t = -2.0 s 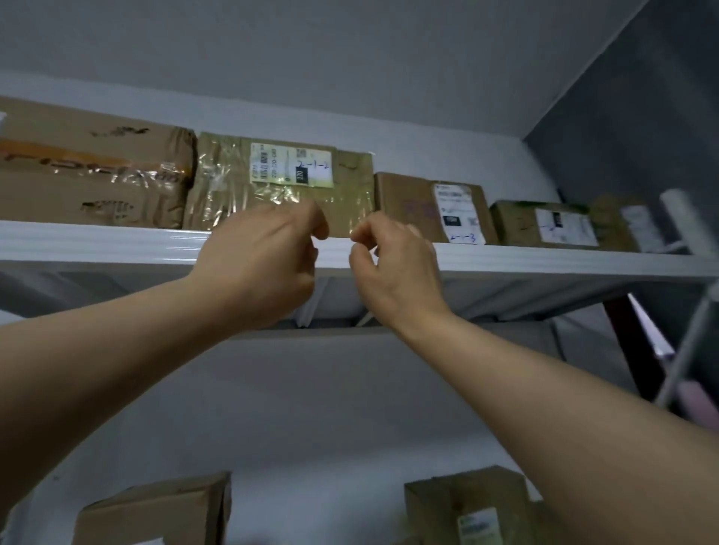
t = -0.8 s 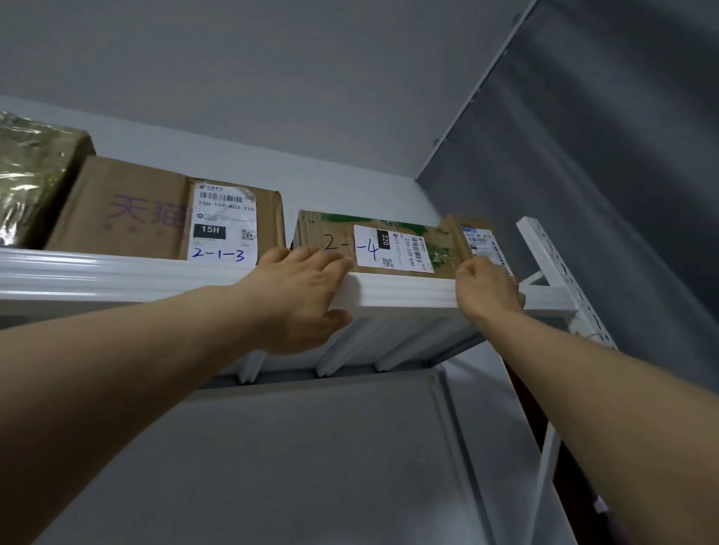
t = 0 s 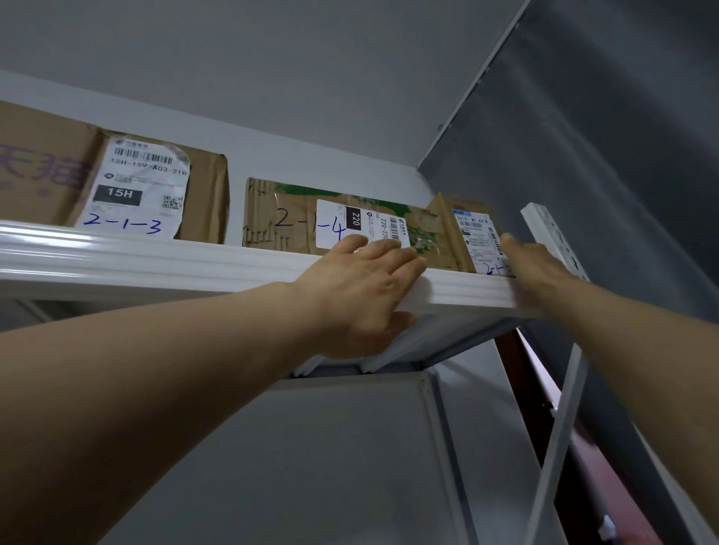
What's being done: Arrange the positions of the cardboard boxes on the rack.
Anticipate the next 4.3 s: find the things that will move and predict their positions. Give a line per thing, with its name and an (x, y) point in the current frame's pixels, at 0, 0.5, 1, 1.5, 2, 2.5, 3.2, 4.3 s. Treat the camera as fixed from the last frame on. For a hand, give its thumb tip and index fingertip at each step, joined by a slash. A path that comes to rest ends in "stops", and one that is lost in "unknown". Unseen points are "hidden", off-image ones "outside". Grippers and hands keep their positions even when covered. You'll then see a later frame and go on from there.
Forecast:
small upright cardboard box with blue-white label: (469, 236) (457, 235) (403, 211) (403, 211) (403, 211) (403, 211) hidden hidden
left hand: (422, 309)/(431, 246) (409, 301)/(420, 238) (307, 279)/(310, 224) outside unknown
right hand: (505, 230)/(505, 257) (487, 238)/(478, 273) (416, 208)/(418, 225) outside unknown

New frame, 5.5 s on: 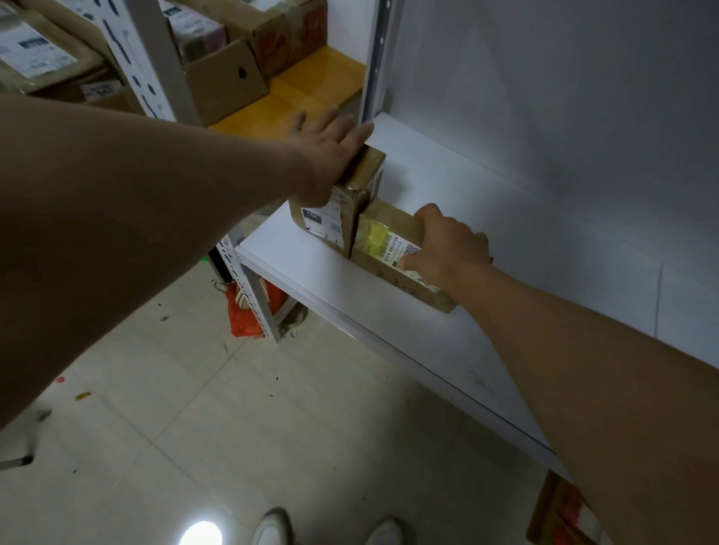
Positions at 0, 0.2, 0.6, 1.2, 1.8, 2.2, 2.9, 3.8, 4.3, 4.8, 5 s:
small cardboard box with blue-printed tape: (603, 377) (603, 377) (603, 377) (578, 358) (508, 300) (521, 290) (521, 290) (521, 290) (521, 290) (521, 290) hidden
plain brown cardboard box with side label: (712, 437) (712, 437) (712, 437) (712, 437) (712, 437) (709, 434) (645, 397) (651, 372) outside stops
left hand: (318, 196)/(369, 118) (376, 233)/(430, 147) (525, 335)/(601, 296) (445, 312)/(486, 262) (448, 314)/(485, 270) (602, 372)/(656, 335) (591, 379)/(617, 360) (672, 410)/(703, 395) outside outside outside
right hand: (400, 257)/(419, 226) (435, 266)/(456, 222) (647, 403)/(670, 340) (589, 394)/(607, 320) (523, 334)/(540, 259) (665, 428)/(694, 375) (661, 418)/(667, 369) (707, 463)/(714, 412) outside outside outside

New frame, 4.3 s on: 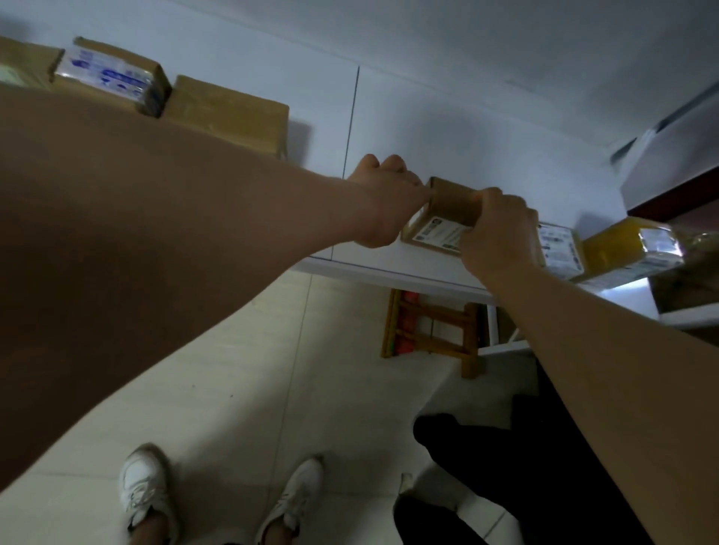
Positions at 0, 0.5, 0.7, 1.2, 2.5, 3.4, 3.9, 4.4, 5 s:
long cardboard box with white side label: (466, 219) (461, 221) (428, 212) (356, 174) (350, 157) stops
small cardboard box with white top label: (557, 252) (557, 252) (557, 252) (557, 252) (550, 252) (438, 205) (442, 198) (456, 206) (456, 206)
yellow taped box: (629, 253) (629, 253) (629, 253) (629, 253) (629, 253) (629, 253) (629, 253) (629, 253) (604, 247)
left hand: (386, 219)/(425, 185) (421, 217)/(439, 180) (387, 196)/(406, 164) (307, 154)/(337, 108) (481, 260)/(531, 250) (396, 203)/(429, 189) (392, 202)/(428, 189) (490, 222)/(532, 208) (523, 223)/(561, 213)
right hand: (475, 234)/(480, 201) (484, 247)/(484, 206) (459, 228)/(461, 193) (380, 203)/(387, 159) (558, 264)/(562, 239) (449, 203)/(448, 188) (451, 196)/(454, 185) (556, 221)/(574, 209) (632, 243)/(655, 224)

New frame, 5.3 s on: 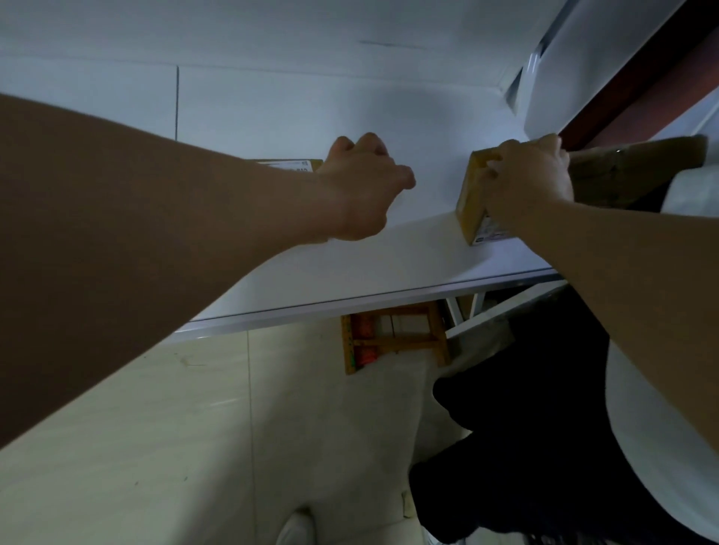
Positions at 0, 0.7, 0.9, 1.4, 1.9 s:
yellow taped box: (500, 193) (422, 191) (385, 185) (359, 183) (360, 182)
left hand: (367, 199)/(410, 167) (361, 180)/(392, 149) (321, 175)/(346, 134) (289, 211)/(307, 186) (280, 203)/(306, 174)
right hand: (493, 168)/(510, 154) (411, 170)/(431, 140) (369, 178)/(393, 136) (330, 179)/(367, 139) (349, 137)/(382, 126)

